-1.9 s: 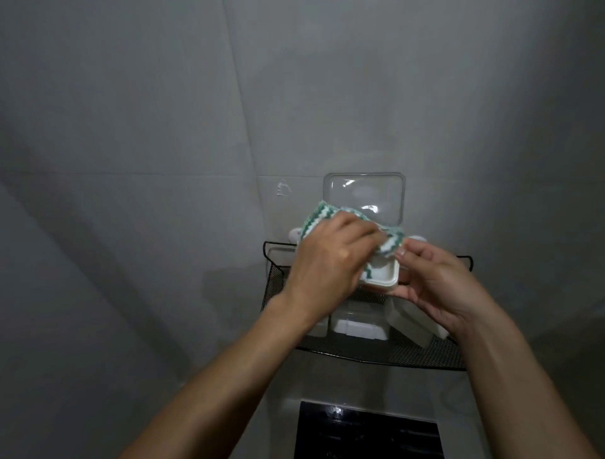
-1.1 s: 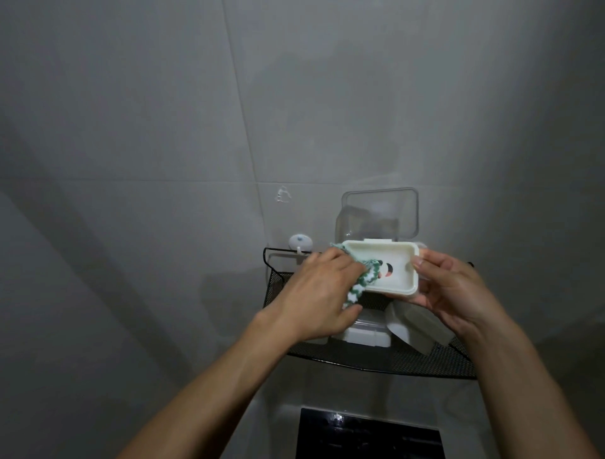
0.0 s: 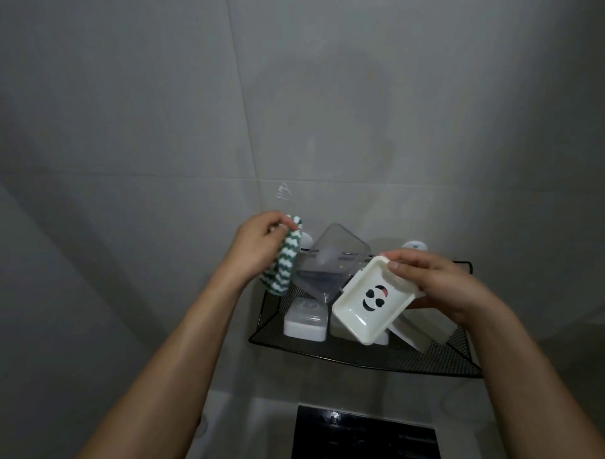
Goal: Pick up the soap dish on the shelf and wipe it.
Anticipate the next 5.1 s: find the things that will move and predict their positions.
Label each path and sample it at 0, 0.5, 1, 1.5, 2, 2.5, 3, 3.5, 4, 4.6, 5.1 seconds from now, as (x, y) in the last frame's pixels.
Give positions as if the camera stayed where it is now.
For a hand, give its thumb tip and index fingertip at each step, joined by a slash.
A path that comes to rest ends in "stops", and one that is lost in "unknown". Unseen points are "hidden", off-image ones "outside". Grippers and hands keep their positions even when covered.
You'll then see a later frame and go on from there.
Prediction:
cream soap dish with clear hinged lid: (369, 293) (370, 273) (378, 240) (388, 223) (371, 226) (370, 223) (369, 216) (378, 220) (378, 221) (392, 222) (420, 232)
green and white striped cloth: (284, 257) (291, 284) (319, 295) (290, 246) (335, 249) (345, 256) (351, 254) (373, 291) (344, 243) (369, 258) (340, 257)
left hand: (287, 228)/(296, 231) (306, 236)/(305, 250) (316, 252)/(319, 265) (288, 246)/(284, 218) (351, 272)/(340, 270) (373, 280)/(381, 275) (376, 279)/(385, 258) (381, 303)/(384, 289) (338, 282)/(351, 252) (363, 290)/(400, 280) (312, 269)/(336, 255)
right hand: (388, 266)/(378, 260) (417, 241)/(403, 253) (372, 282)/(362, 282) (397, 266)/(379, 263) (389, 268)/(370, 268) (385, 268)/(368, 267) (386, 259)/(370, 255) (394, 263)/(379, 263) (395, 261)/(377, 261) (407, 262)/(390, 263) (439, 270)/(422, 269)

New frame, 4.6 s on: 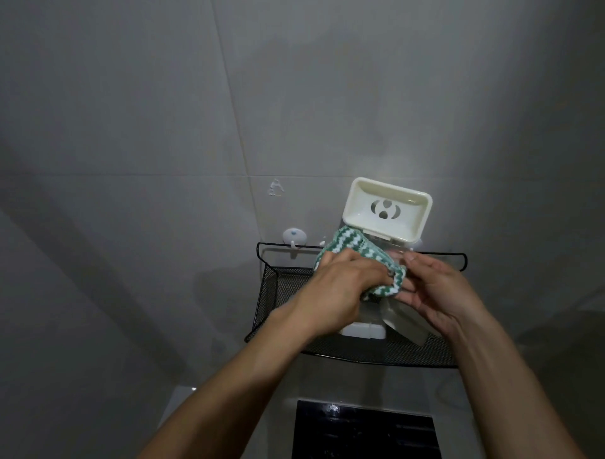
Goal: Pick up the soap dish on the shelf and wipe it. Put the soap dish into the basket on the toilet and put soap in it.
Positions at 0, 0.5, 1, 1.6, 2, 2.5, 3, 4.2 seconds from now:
cream soap dish with clear hinged lid: (386, 216) (414, 226) (417, 223) (364, 215) (303, 275) (267, 257) (204, 296) hidden
green and white striped cloth: (364, 254) (334, 253) (334, 317) (312, 315) (312, 315) (312, 315) (312, 315) hidden
left hand: (358, 287)/(395, 275) (306, 267)/(330, 251) (330, 323)/(337, 308) (309, 254)/(313, 252) (258, 227)/(263, 234) (207, 254)/(196, 230) (156, 331)/(132, 299) unknown
right hand: (402, 256)/(385, 257) (433, 263)/(417, 262) (430, 265)/(410, 262) (349, 267)/(344, 252) (356, 251)/(339, 257) (299, 258)/(294, 232) (241, 284)/(217, 244) unknown

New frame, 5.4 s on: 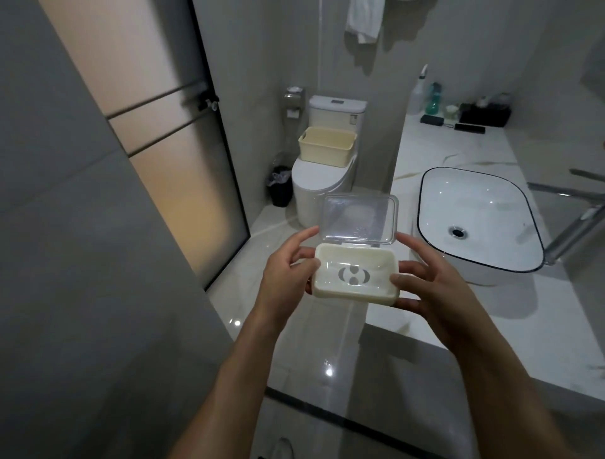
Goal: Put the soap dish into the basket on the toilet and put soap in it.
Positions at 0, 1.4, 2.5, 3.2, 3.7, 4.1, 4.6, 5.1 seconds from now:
cream soap dish with clear hinged lid: (355, 265) (311, 121) (314, 95) (326, 109) (324, 140) (321, 151) (321, 146) (321, 146)
left hand: (314, 265)/(319, 229) (294, 133)/(297, 121) (306, 112)/(312, 101) (316, 126)/(319, 119) (315, 154)/(316, 153) (313, 165)/(315, 163) (312, 162)/(313, 160) (324, 139)/(327, 137)
right hand: (391, 279)/(393, 234) (329, 142)/(332, 124) (329, 116)/(336, 105) (335, 131)/(337, 125) (331, 159)/(333, 158) (331, 168)/(330, 167) (333, 163)/(334, 162) (333, 142)/(337, 139)

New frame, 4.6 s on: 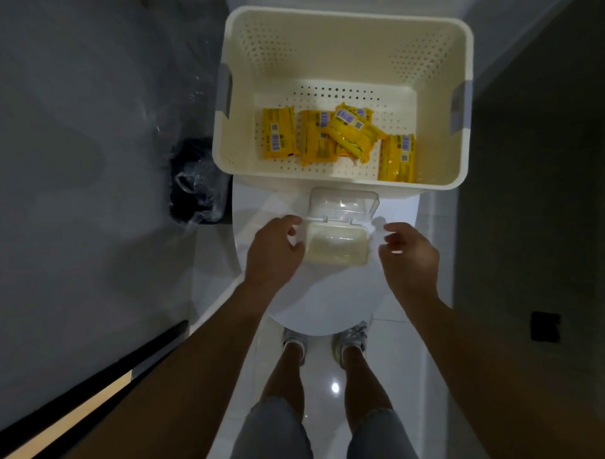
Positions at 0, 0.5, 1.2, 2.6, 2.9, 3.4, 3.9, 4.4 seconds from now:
yellow wrapped soap bar: (353, 133) (355, 127) (357, 132) (349, 225) (343, 242) (339, 243) stops
left hand: (301, 242)/(301, 220) (330, 128)/(336, 97) (340, 130)/(347, 103) (333, 218)/(330, 214) (327, 242)/(315, 242) (318, 239)/(313, 235) (320, 239)/(313, 238) (317, 253)/(313, 249)
right hand: (386, 245)/(385, 229) (379, 142)/(390, 111) (366, 135)/(364, 114) (369, 213)/(365, 231) (354, 237)/(367, 243) (359, 245)/(360, 243) (359, 240)/(359, 236) (358, 249)/(368, 242)

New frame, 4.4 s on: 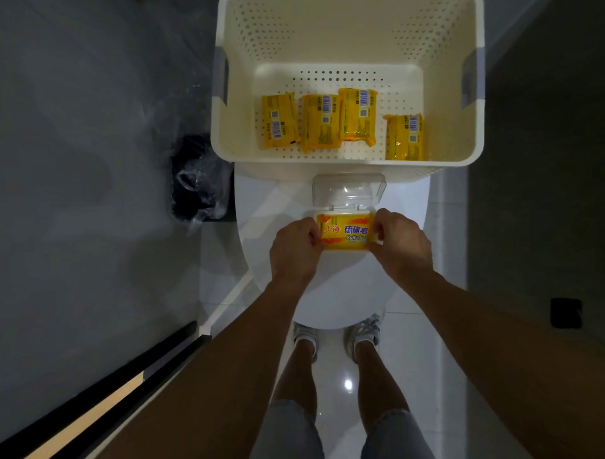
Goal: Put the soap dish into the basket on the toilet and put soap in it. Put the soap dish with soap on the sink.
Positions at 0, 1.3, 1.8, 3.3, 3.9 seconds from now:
cream soap dish with clear hinged lid: (346, 213) (360, 235) outside hidden hidden
yellow wrapped soap bar: (345, 231) (361, 236) outside hidden hidden
left hand: (325, 243)/(320, 239) (338, 247)/(322, 231) outside unknown
right hand: (368, 238)/(378, 229) (385, 249)/(393, 234) outside unknown

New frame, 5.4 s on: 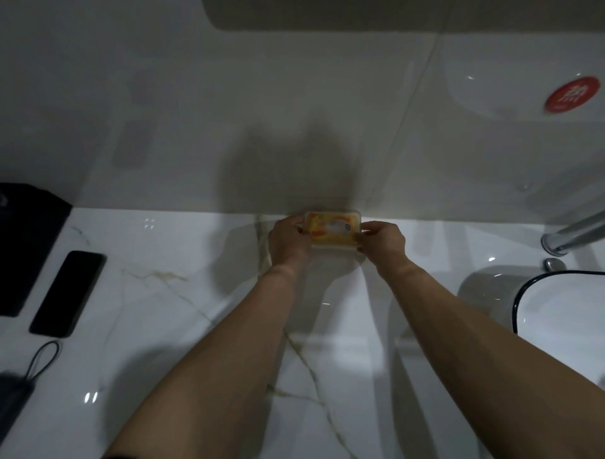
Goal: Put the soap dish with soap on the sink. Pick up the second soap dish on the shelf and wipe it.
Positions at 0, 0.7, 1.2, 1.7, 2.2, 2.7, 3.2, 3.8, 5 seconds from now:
left hand: (308, 236)/(310, 222) (325, 215)/(310, 182) (338, 269)/(296, 202) (604, 431)/(541, 242) unknown
right hand: (353, 234)/(355, 230) (398, 218)/(412, 195) (426, 286)/(457, 224) outside unknown

